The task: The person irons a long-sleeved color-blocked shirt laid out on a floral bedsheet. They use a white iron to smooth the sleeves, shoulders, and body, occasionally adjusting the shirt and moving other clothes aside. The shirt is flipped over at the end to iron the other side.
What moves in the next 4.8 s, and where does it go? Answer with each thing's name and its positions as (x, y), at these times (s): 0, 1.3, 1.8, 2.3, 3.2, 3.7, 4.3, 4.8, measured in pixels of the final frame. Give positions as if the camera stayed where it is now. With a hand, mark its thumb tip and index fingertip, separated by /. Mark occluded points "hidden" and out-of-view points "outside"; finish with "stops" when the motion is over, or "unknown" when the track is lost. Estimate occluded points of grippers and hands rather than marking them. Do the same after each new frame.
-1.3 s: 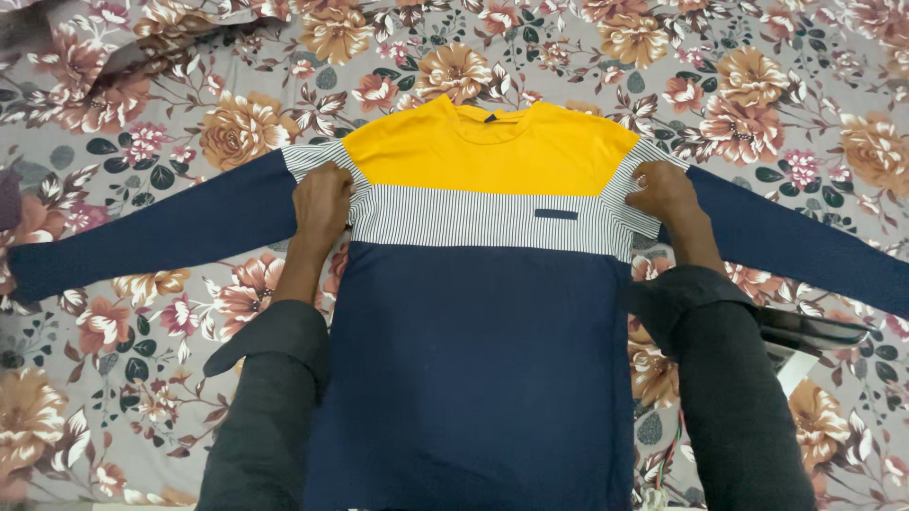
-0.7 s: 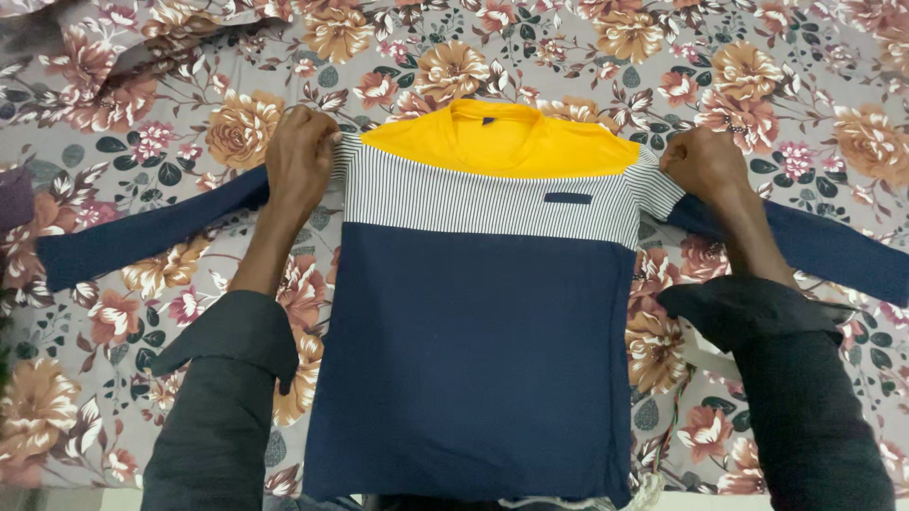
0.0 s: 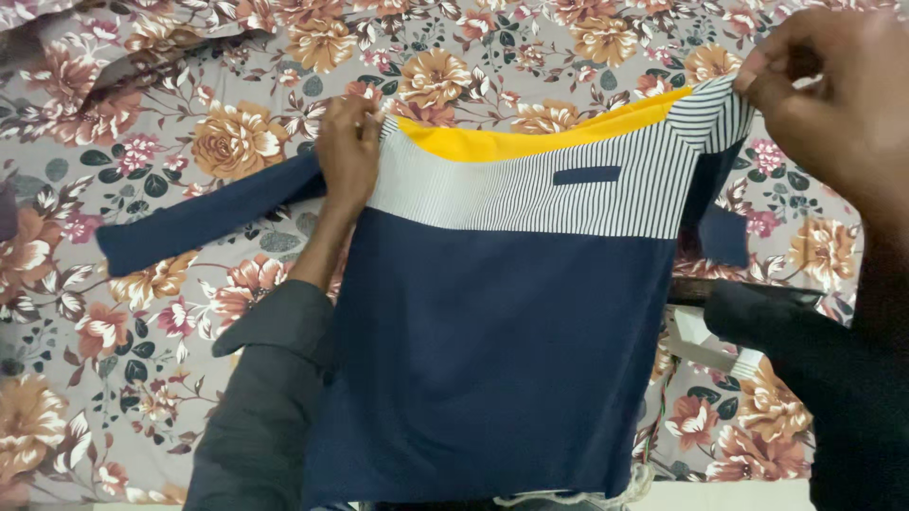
navy, yellow and striped long-sleeved shirt: (497, 291) (421, 296) (386, 308) (389, 318) (430, 322) (408, 306) (419, 288) (413, 292)
left hand: (382, 116)/(376, 113) (237, 98)/(244, 90) (151, 149)/(178, 159) (248, 208)/(245, 200) (303, 198)/(291, 173) (288, 160)/(292, 142) (272, 112)/(266, 100) (317, 135)/(297, 115)
right hand: (747, 72)/(759, 68) (449, 229)/(465, 225) (459, 198)/(463, 179) (459, 201)/(472, 197) (608, 188)/(638, 178) (520, 212)/(536, 190) (650, 126)/(659, 104) (564, 165)/(583, 150)

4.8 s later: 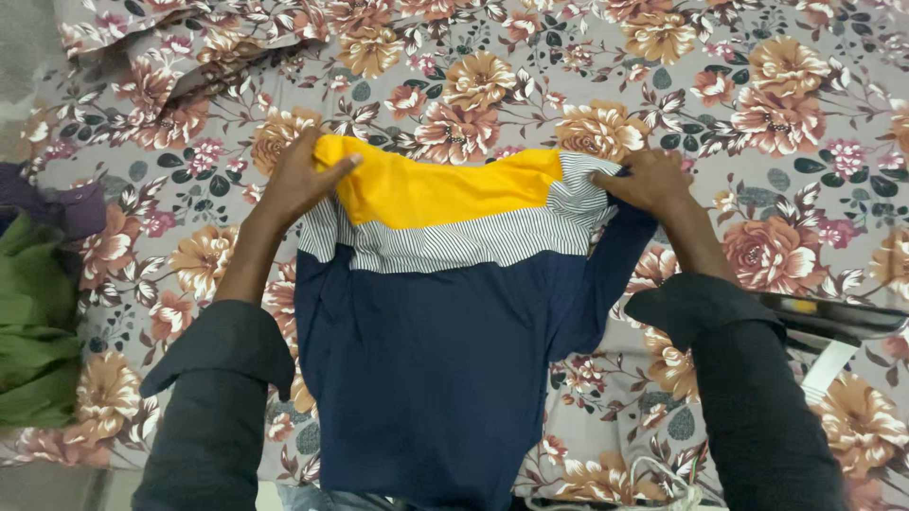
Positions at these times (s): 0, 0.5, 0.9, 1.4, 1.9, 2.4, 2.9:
navy, yellow and striped long-sleeved shirt: (438, 312) (441, 318) (460, 305) (456, 258) (449, 239) (451, 244) (451, 258)
left hand: (345, 161)/(327, 141) (333, 217)/(326, 206) (294, 161)/(296, 150) (287, 92)/(285, 89) (322, 85)/(322, 78) (367, 280)/(342, 249) (361, 414)/(332, 382)
right hand: (596, 182)/(617, 166) (554, 180)/(557, 153) (663, 110)/(666, 101) (638, 73)/(649, 77) (604, 60)/(610, 35) (567, 272)/(593, 240) (659, 257)/(708, 220)

